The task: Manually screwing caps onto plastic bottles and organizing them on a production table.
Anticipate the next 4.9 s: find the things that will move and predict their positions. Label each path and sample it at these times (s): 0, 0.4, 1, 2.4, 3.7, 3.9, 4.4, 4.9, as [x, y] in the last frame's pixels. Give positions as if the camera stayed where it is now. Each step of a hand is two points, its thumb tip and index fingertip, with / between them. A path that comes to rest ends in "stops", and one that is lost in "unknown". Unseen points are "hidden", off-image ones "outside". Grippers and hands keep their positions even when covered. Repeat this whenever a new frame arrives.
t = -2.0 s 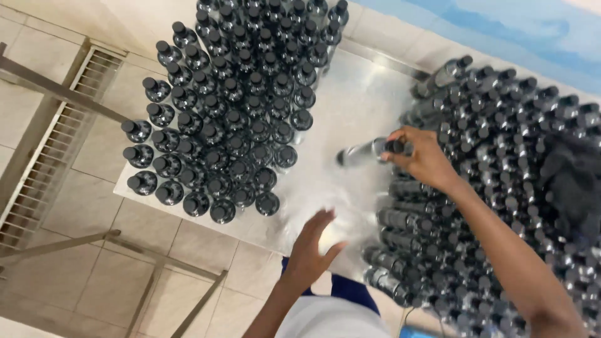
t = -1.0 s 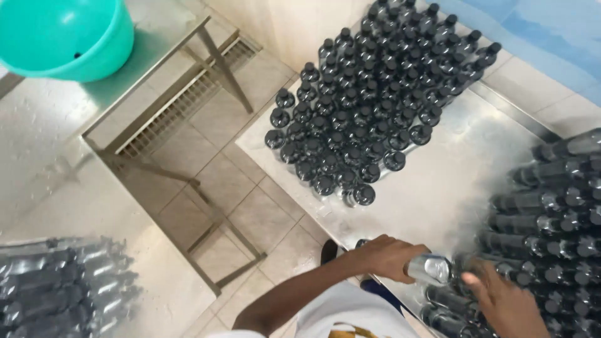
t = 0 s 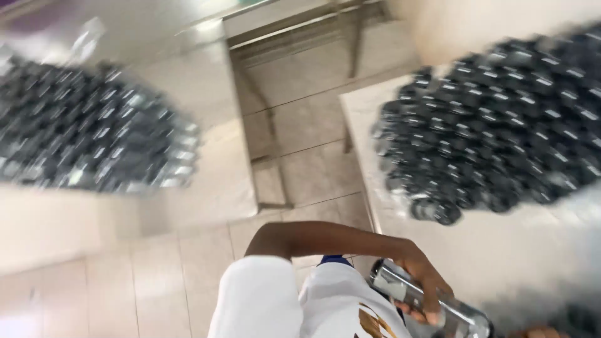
clear plastic bottle with black cap: [432, 302] [422, 272] [419, 255] [409, 203] stops
clear plastic bottle with black cap: outside outside outside outside [440, 283] [445, 285] [448, 290] [432, 297]
left hand: [434, 323]/[421, 321] [412, 279]/[418, 274] [408, 270]/[427, 247] [398, 264]/[404, 265] [461, 306]/[460, 303] [466, 310]/[463, 305] [463, 315]/[463, 309] [423, 313]/[432, 308]

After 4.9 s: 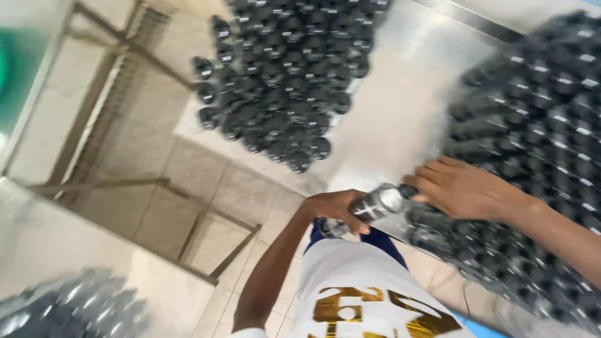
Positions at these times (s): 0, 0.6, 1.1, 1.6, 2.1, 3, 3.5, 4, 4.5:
clear plastic bottle with black cap: [368, 208] [375, 230] [414, 248] [446, 285] [422, 154] [429, 13] outside stops
clear plastic bottle with black cap: hidden hidden hidden hidden hidden hidden hidden [481, 71] [390, 164]
left hand: [366, 232]/[373, 217] [377, 246]/[376, 219] [417, 280]/[418, 263] [432, 293]/[435, 289] [452, 158]/[450, 161] [353, 161]/[362, 135] [344, 165]/[350, 147] [374, 172]/[383, 148] [396, 183]/[393, 175]
right hand: [414, 204]/[406, 182] [422, 186]/[439, 195] [459, 207]/[456, 194] [481, 247]/[496, 230] unknown

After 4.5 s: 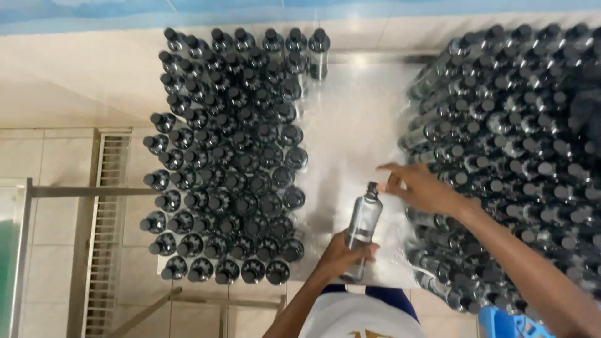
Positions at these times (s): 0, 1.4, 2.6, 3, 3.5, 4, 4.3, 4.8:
clear plastic bottle with black cap: [361, 232] [353, 304] [366, 169] [320, 74] stops
clear plastic bottle with black cap: hidden hidden hidden hidden hidden [431, 112] [421, 112] [371, 232]
left hand: [373, 253]/[369, 239] [341, 331]/[368, 326] [346, 201]/[340, 160] [326, 257]/[311, 226] [334, 254]/[333, 231] [367, 278]/[370, 254] [372, 255]/[372, 229] [380, 250]/[372, 223]
right hand: [381, 192]/[374, 176] [398, 307]/[397, 273] [384, 149]/[385, 151] [318, 61]/[328, 56] [318, 77]/[328, 49] [441, 103]/[454, 105] [414, 116]/[425, 110] [377, 232]/[383, 220]

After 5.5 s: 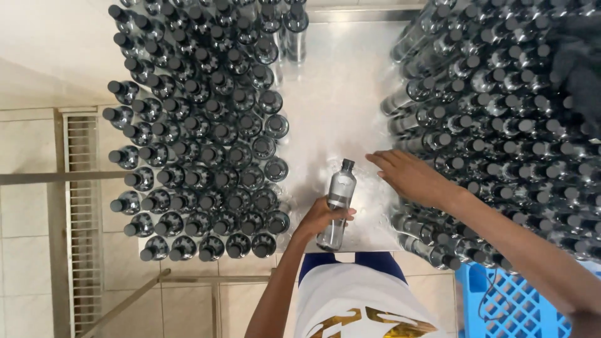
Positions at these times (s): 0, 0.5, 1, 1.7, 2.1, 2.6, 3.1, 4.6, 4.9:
clear plastic bottle with black cap: [337, 205] [345, 215] [341, 216] [355, 214] [362, 218] [330, 281] [333, 211] [284, 52] [284, 52]
left hand: [355, 211]/[349, 204] [363, 232]/[362, 218] [355, 235]/[347, 209] [353, 238]/[353, 208] [354, 245]/[357, 214] [321, 309]/[334, 303] [329, 220]/[336, 195] [329, 223]/[334, 206] [331, 231]/[335, 216]
right hand: [378, 173]/[367, 158] [371, 179]/[369, 174] [369, 182]/[363, 171] [401, 215]/[385, 185] [393, 194]/[419, 214] [371, 288]/[384, 255] [365, 188]/[374, 201] [299, 73]/[300, 32] [409, 71]/[415, 66]

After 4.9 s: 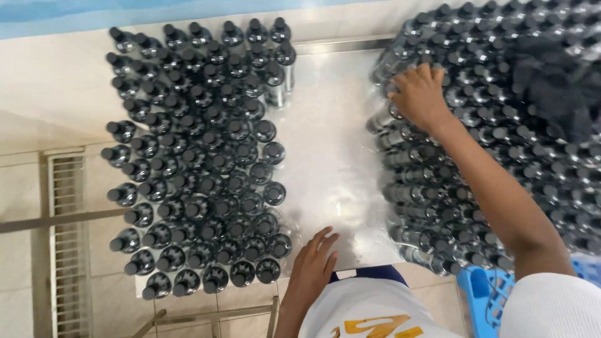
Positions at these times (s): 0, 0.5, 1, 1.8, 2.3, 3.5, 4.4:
clear plastic bottle with black cap: [386, 115] [373, 148] [334, 228] [342, 251] [342, 289] [338, 248] [278, 105]
left hand: [337, 252]/[340, 236] [349, 232]/[329, 203] [348, 227]/[343, 220] [358, 267]/[353, 246] [349, 305]/[353, 299] [344, 260]/[341, 243] [343, 257]/[325, 227]
right hand: [393, 94]/[398, 89] [371, 155]/[376, 148] [373, 181]/[368, 171] [367, 218]/[359, 210] [377, 263]/[375, 240] [366, 218]/[382, 231] [268, 101]/[275, 93]

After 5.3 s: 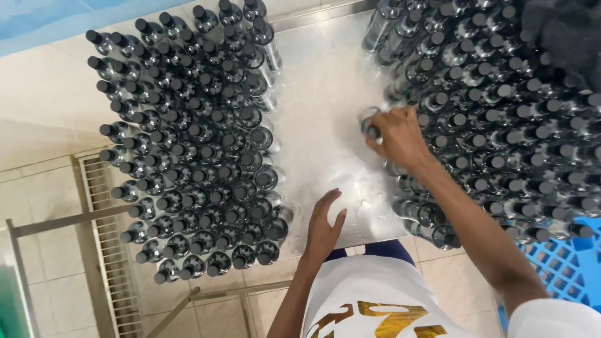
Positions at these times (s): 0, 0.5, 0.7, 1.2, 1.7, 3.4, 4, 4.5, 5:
clear plastic bottle with black cap: [372, 125] [328, 203] [326, 204] [334, 206] [346, 222] [334, 213] [312, 103] [274, 75] [276, 77]
left hand: [345, 211]/[337, 190] [343, 211]/[335, 205] [342, 207]/[335, 204] [351, 217]/[343, 203] [352, 250]/[343, 220] [330, 221]/[335, 198] [331, 207]/[312, 173] [332, 231]/[321, 202] [336, 229]/[329, 201]
right hand: [368, 137]/[374, 125] [370, 154]/[366, 145] [373, 169]/[367, 164] [359, 173]/[349, 161] [366, 186]/[384, 199] [373, 191]/[383, 198] [305, 107]/[309, 95] [280, 77]/[280, 52] [402, 75]/[413, 65]

